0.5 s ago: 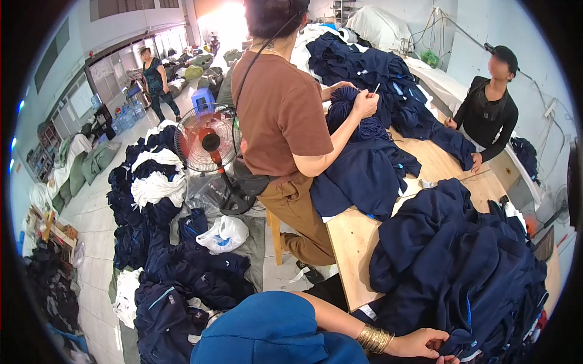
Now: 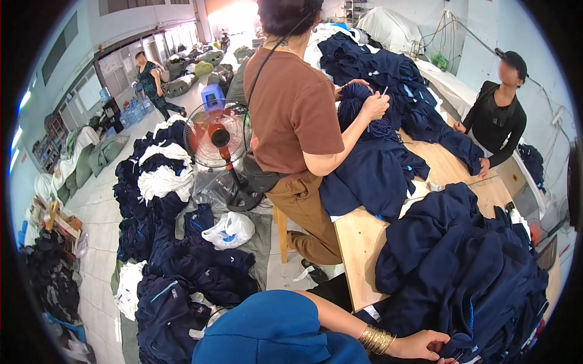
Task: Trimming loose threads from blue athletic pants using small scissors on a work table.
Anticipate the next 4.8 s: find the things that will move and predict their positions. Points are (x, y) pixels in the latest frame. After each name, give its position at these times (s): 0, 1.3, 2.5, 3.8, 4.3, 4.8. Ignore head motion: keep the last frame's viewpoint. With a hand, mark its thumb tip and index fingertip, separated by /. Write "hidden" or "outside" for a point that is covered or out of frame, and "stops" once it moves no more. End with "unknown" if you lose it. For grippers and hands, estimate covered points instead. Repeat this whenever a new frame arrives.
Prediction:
navy athletic pants with blue trim: (455, 270) (476, 293) (484, 294) (487, 298) (489, 309) (489, 309)
right hand: (445, 357)/(441, 363) outside outside outside outside outside

